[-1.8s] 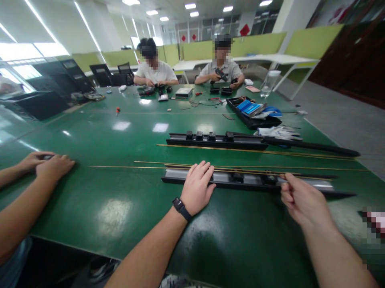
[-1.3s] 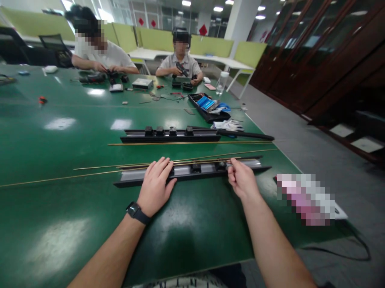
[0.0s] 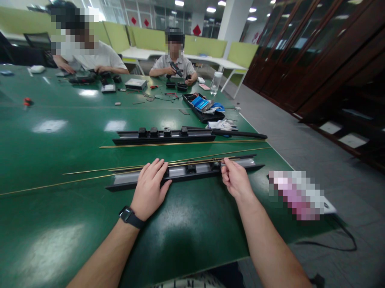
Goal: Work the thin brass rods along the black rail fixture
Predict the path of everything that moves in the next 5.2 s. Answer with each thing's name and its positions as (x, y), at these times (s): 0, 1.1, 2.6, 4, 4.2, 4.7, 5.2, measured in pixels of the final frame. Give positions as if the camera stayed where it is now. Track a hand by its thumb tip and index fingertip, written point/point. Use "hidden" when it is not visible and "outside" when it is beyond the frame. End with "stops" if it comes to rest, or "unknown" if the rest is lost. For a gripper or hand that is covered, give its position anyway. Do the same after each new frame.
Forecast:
thin brass rod: (129, 172) (130, 172) (131, 171) (138, 171) (141, 169) (144, 169) (152, 167)

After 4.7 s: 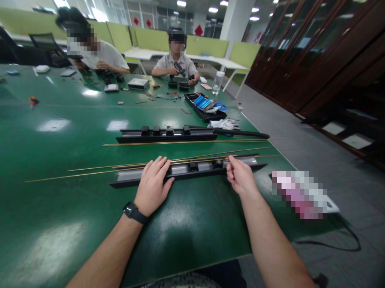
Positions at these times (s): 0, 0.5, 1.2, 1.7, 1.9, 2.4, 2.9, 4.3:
thin brass rod: (147, 166) (154, 165) (172, 163) (177, 163) (178, 163) (179, 163) (183, 163) (204, 161)

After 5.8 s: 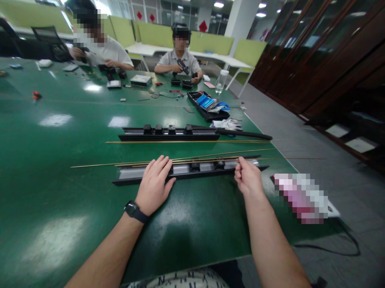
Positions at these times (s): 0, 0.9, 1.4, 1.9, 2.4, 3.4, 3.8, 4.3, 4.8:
thin brass rod: (213, 160) (214, 160) (215, 160) (215, 160) (216, 159) (209, 160) (200, 161) (189, 162) (173, 163)
right hand: (238, 155)/(238, 161) (240, 154)/(239, 161) (241, 155)/(241, 161) (243, 155)/(242, 159) (246, 155)/(244, 159) (230, 155)/(230, 162) (229, 156)/(230, 163) (233, 155)/(233, 161) (229, 156)/(231, 162)

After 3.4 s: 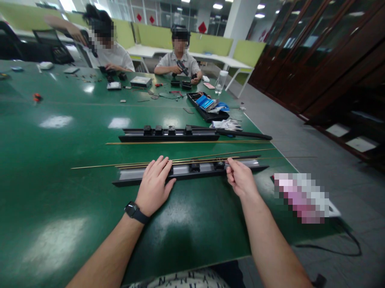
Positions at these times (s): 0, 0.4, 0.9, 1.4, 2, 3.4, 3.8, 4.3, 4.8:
thin brass rod: (208, 160) (200, 162) (189, 162) (173, 163) (157, 164) (137, 169) (134, 169) stops

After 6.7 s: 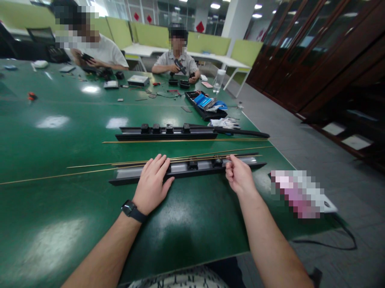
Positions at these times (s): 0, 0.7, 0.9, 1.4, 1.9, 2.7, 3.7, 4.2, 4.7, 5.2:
thin brass rod: (130, 167) (130, 167) (130, 167) (127, 167) (127, 166) (134, 165) (123, 167) stops

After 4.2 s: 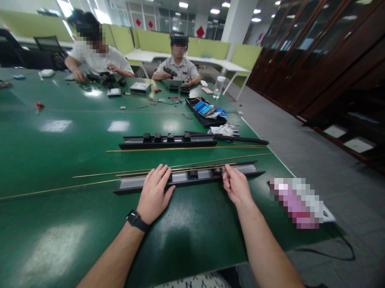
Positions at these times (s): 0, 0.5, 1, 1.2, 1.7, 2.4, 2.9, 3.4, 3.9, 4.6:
right hand: (226, 163)/(225, 169) (226, 164)/(227, 170) (226, 164)/(226, 169) (226, 163)/(226, 169) (226, 163)/(226, 170) (213, 172)/(220, 172) stops

